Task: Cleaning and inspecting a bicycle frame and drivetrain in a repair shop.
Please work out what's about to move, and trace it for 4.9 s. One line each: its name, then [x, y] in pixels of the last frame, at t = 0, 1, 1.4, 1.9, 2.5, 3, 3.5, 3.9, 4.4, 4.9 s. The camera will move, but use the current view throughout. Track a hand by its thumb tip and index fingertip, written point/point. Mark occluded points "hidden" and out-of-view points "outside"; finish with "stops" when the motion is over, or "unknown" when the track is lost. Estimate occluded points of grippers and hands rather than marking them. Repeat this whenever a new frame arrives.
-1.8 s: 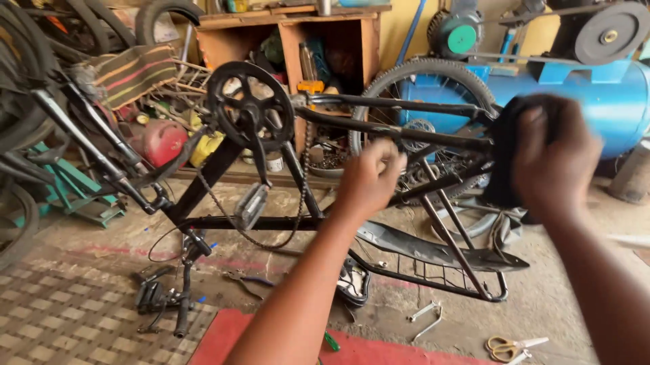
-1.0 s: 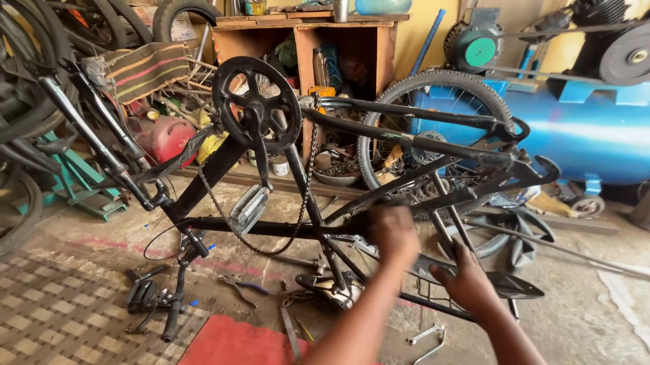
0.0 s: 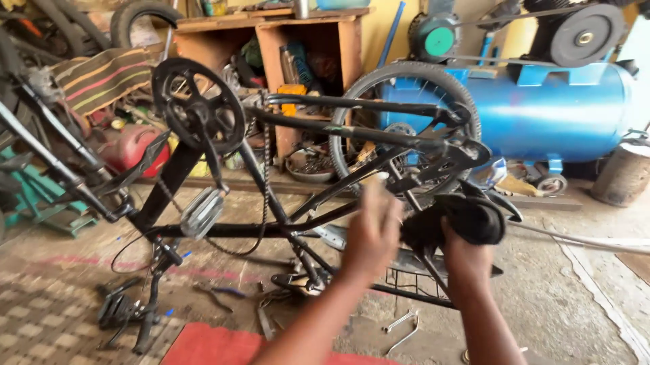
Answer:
black cleaning rag: [457, 221] [446, 280] [349, 265] [392, 275] [452, 250] [432, 178] [465, 234] [534, 151] [507, 142] [424, 167]
black bicycle frame with crankset: [266, 188] [317, 191] [306, 177] [298, 172] [310, 176] [315, 177] [312, 169] [301, 163] [294, 166] [293, 165]
left hand: [398, 196]/[378, 169] [363, 147]/[361, 92] [371, 154]/[364, 95] [367, 151]/[366, 89] [372, 153]/[363, 103] [381, 151]/[365, 111] [382, 144]/[372, 106] [371, 146]/[362, 106] [372, 150]/[358, 109] [369, 149]/[356, 116]
right hand: [443, 219]/[450, 210] [447, 294]/[452, 262] [353, 281]/[349, 247] [402, 298]/[380, 271] [467, 262]/[466, 236] [441, 187]/[441, 183] [474, 245]/[479, 231] [544, 140]/[572, 123] [466, 161]/[458, 143] [434, 164]/[426, 159]

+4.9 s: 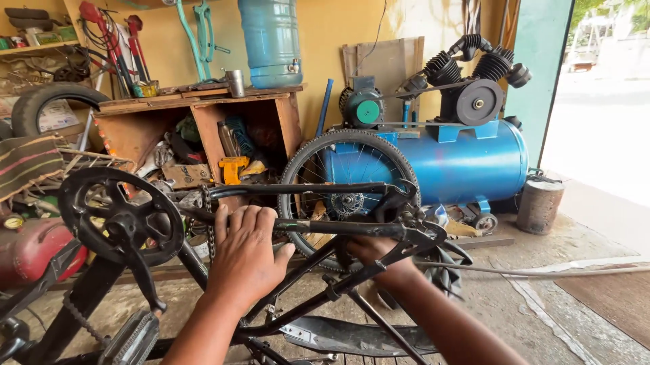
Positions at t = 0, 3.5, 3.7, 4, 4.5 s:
black cleaning rag: [350, 248] hidden hidden [415, 236] [500, 206]
black bicycle frame with crankset: [208, 284] [226, 273] [222, 304] [219, 308] [232, 309]
left hand: [291, 247]/[271, 216] [347, 234]/[322, 202] [347, 250]/[330, 195] [348, 256]/[328, 205] [345, 266]/[326, 208]

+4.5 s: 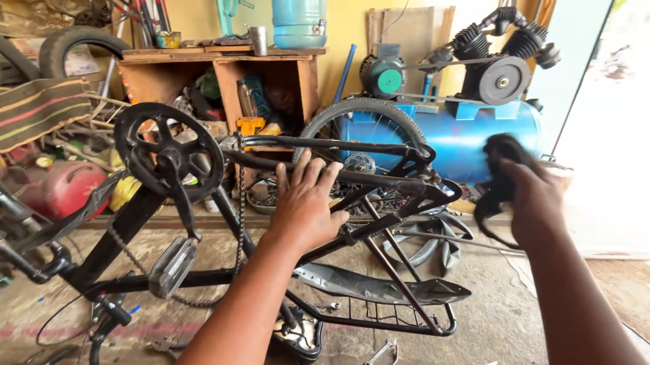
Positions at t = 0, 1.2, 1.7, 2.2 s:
black cleaning rag: [503, 182] [386, 118] [330, 151] [275, 181]
black bicycle frame with crankset: [242, 235] [216, 238] [220, 234] [175, 245]
left hand: [345, 216]/[334, 161] [285, 218]/[261, 181] [237, 266]/[231, 255] [216, 299]/[210, 281]
right hand: [499, 170]/[496, 154] [410, 93]/[413, 104] [338, 142]/[349, 141] [322, 177]/[322, 172]

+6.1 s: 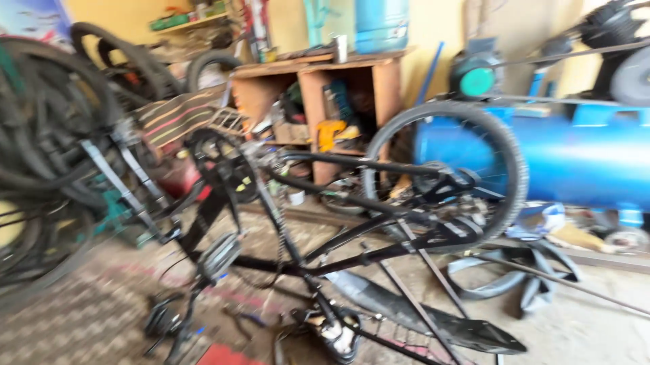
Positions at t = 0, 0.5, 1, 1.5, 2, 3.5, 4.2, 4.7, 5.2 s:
black cleaning rag: hidden hidden [363, 256] [326, 128] [280, 140] [291, 146] [299, 154] [312, 140] [306, 137]
black bicycle frame with crankset: [284, 233] [284, 233] [284, 233] [284, 233] [290, 211] [296, 217] [299, 221] [305, 202] [303, 207]

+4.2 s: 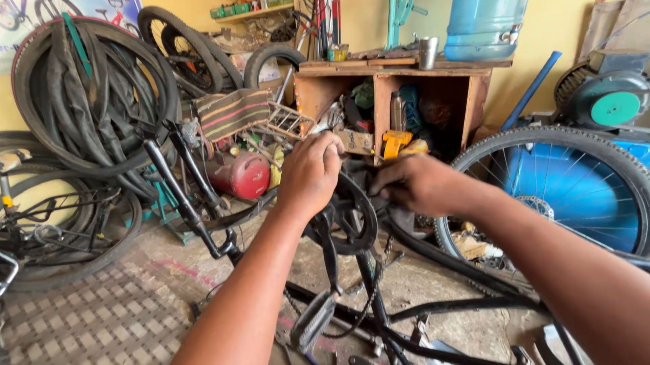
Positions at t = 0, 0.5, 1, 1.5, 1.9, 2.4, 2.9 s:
black cleaning rag: [386, 198] [406, 181] [402, 179] [399, 177] [393, 167] [385, 166] [365, 162]
black bicycle frame with crankset: [368, 279] [380, 253] [379, 255] [375, 257] [374, 254] [377, 257] [381, 262]
left hand: [333, 147]/[337, 149] [334, 164]/[312, 148] [335, 192]/[314, 170] [336, 188]/[320, 172] [338, 183]/[319, 165] [341, 191]/[323, 172] [344, 192]/[328, 172]
right hand: [389, 199]/[376, 199] [399, 191]/[407, 160] unknown

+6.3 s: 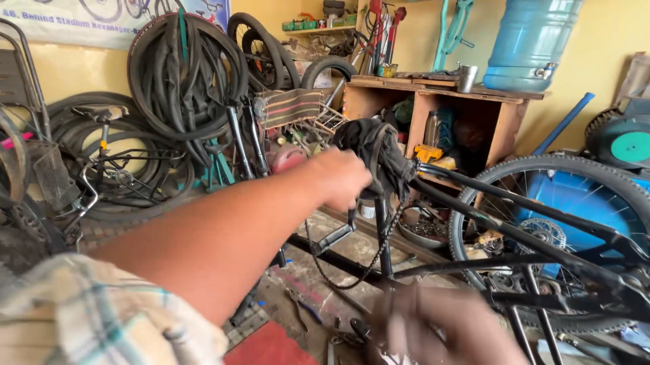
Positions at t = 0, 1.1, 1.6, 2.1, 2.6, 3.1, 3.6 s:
black cleaning rag: [376, 152] [409, 124] [305, 151] [318, 149] [316, 167] [331, 154] [323, 123]
black bicycle frame with crankset: [384, 238] [357, 228] [359, 231] [349, 230] [354, 231] [347, 230] [343, 235]
left hand: [346, 205]/[352, 187] [377, 128]/[372, 128] [304, 150]/[295, 130] [307, 156]/[305, 131] [314, 163]/[309, 154] [329, 164]/[331, 159] [325, 145]/[327, 135]

